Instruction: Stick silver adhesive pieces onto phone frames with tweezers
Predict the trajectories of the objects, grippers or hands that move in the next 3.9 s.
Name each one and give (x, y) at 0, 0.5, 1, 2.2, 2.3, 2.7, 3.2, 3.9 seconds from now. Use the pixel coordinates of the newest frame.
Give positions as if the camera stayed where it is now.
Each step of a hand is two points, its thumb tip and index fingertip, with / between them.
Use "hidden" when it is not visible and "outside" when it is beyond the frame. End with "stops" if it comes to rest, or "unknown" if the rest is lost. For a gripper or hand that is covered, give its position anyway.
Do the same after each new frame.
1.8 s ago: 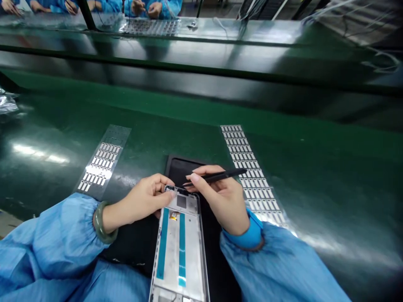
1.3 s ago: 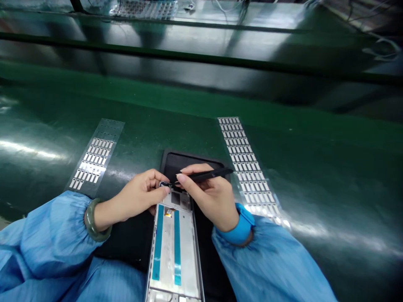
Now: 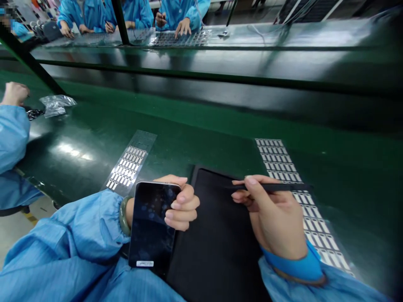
phone frame with blue tape strips: (154, 225) (153, 223) (144, 206) (177, 197) (187, 204) (188, 244) (191, 241) (203, 247)
black tweezers: (268, 187) (268, 187) (266, 186) (212, 252) (216, 242) (248, 220) (240, 212) (241, 205)
left hand: (189, 181)/(176, 199) (187, 176)/(173, 194) (180, 166)/(170, 191) (161, 160)/(170, 166) (170, 167)/(179, 172) (183, 172)/(185, 175) (188, 183)/(186, 179) (192, 193)/(191, 185)
right hand: (245, 177)/(247, 177) (242, 177)/(245, 177) (244, 177)/(244, 178) (185, 237)/(198, 190) (190, 225)/(191, 199) (209, 209)/(200, 207) (207, 204)/(202, 205) (209, 205)/(208, 213)

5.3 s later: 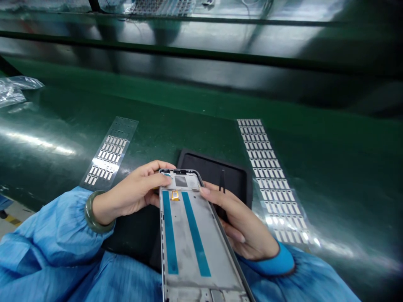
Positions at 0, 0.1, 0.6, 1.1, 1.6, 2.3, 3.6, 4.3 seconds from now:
phone frame with blue tape strips: (192, 233) (192, 233) (191, 234) (191, 239) (190, 241) (190, 243) (176, 246) (149, 167)
black tweezers: (222, 183) (223, 183) (260, 178) (242, 205) (227, 218) (234, 217) (263, 233) (321, 181)
left hand: (176, 178)/(177, 170) (176, 179)/(176, 171) (180, 182)/(178, 172) (184, 190)/(182, 180) (183, 194)/(182, 182) (185, 194)/(184, 182) (179, 187)/(192, 178) (139, 137)/(152, 131)
right hand: (197, 186)/(201, 199) (198, 186)/(203, 200) (239, 164)/(230, 181) (202, 195)/(206, 189) (193, 204)/(192, 200) (200, 200)/(201, 194) (211, 201)/(216, 194) (291, 167)/(281, 176)

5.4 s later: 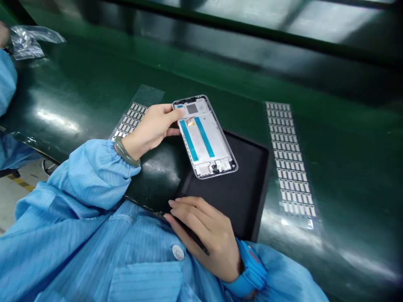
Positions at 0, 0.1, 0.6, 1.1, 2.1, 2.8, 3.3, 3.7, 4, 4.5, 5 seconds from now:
phone frame with blue tape strips: (204, 137) (202, 135) (203, 141) (217, 205) stops
black tweezers: (192, 235) (193, 235) (274, 239) (340, 190) (320, 190) (299, 209) (297, 169) (270, 178) (280, 183) (271, 170) (279, 174)
left hand: (185, 110)/(190, 113) (186, 111)/(192, 113) (191, 115)/(197, 119) (228, 170)/(230, 142) (232, 174)/(240, 172) (222, 172)/(231, 171) (221, 187)/(225, 185) (220, 193)/(217, 193) stops
right hand: (170, 216)/(168, 214) (171, 216)/(169, 213) (225, 216)/(230, 216) (315, 176)/(311, 178) (286, 180)/(296, 174) (245, 190)/(260, 186) (261, 162)/(265, 161) (241, 173)/(247, 168) (243, 175)/(252, 170) (243, 165)/(250, 160) (245, 168)/(253, 163)

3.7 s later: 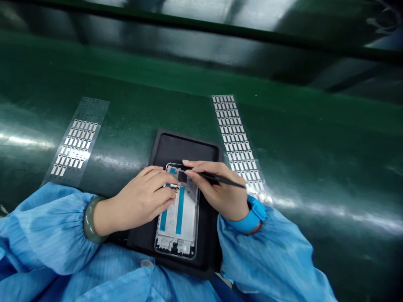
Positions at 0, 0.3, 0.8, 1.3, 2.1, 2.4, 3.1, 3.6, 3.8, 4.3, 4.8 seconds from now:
black tweezers: (211, 176) (219, 180) (212, 168) (217, 170) (215, 173) (222, 171) (219, 177) (216, 178) (218, 180) (219, 183) (219, 167)
left hand: (173, 199)/(173, 198) (174, 200)/(173, 198) (174, 199)/(173, 198) (174, 199)/(173, 199) (175, 200)/(174, 199) (170, 183)/(176, 174) (169, 178)/(172, 175) (169, 181)/(174, 174) (169, 182)/(177, 176) (171, 182)/(172, 175) (173, 189)/(173, 183)
right hand: (189, 174)/(190, 170) (191, 176)/(194, 171) (189, 165)/(194, 160) (192, 169)/(196, 163) (191, 170)/(193, 166) (195, 170)/(203, 168) (203, 174)/(206, 172) (199, 174)/(204, 173) (196, 176)/(202, 174) (194, 178)/(202, 177) (194, 164)/(197, 161)

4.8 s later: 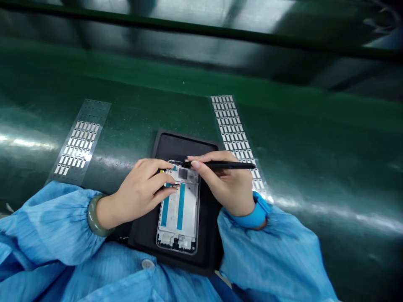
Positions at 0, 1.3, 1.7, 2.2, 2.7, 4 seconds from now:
black tweezers: (219, 165) (224, 173) (216, 178) (222, 155) (217, 159) (215, 161)
left hand: (174, 188)/(174, 182) (166, 178)/(166, 174) (165, 175)/(166, 169) (170, 185)/(173, 174) (169, 187)/(173, 173) (167, 183)/(177, 170)
right hand: (194, 163)/(197, 160) (197, 169)/(204, 164) (187, 176)/(195, 171) (198, 154)/(205, 151) (191, 159)/(198, 156) (190, 159)/(196, 158)

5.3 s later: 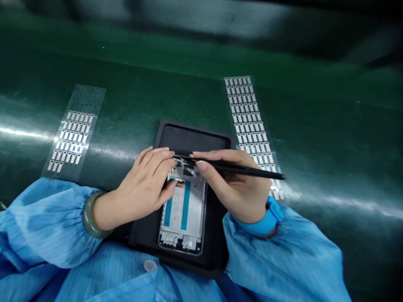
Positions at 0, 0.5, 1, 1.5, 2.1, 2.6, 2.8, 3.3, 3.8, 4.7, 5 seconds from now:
black tweezers: (233, 168) (227, 168) (231, 168) (229, 171) (225, 172) (230, 172) (226, 171) (227, 171) (226, 170) (233, 168) (229, 167)
right hand: (198, 166)/(203, 155) (195, 162)/(199, 157) (197, 162)/(201, 156) (197, 163)/(198, 156) (196, 164)/(196, 158) (196, 164)/(200, 155) (194, 164)/(196, 157) (195, 164)/(197, 158) (193, 163)/(194, 159) (198, 161)/(202, 155) (198, 161)/(200, 154)

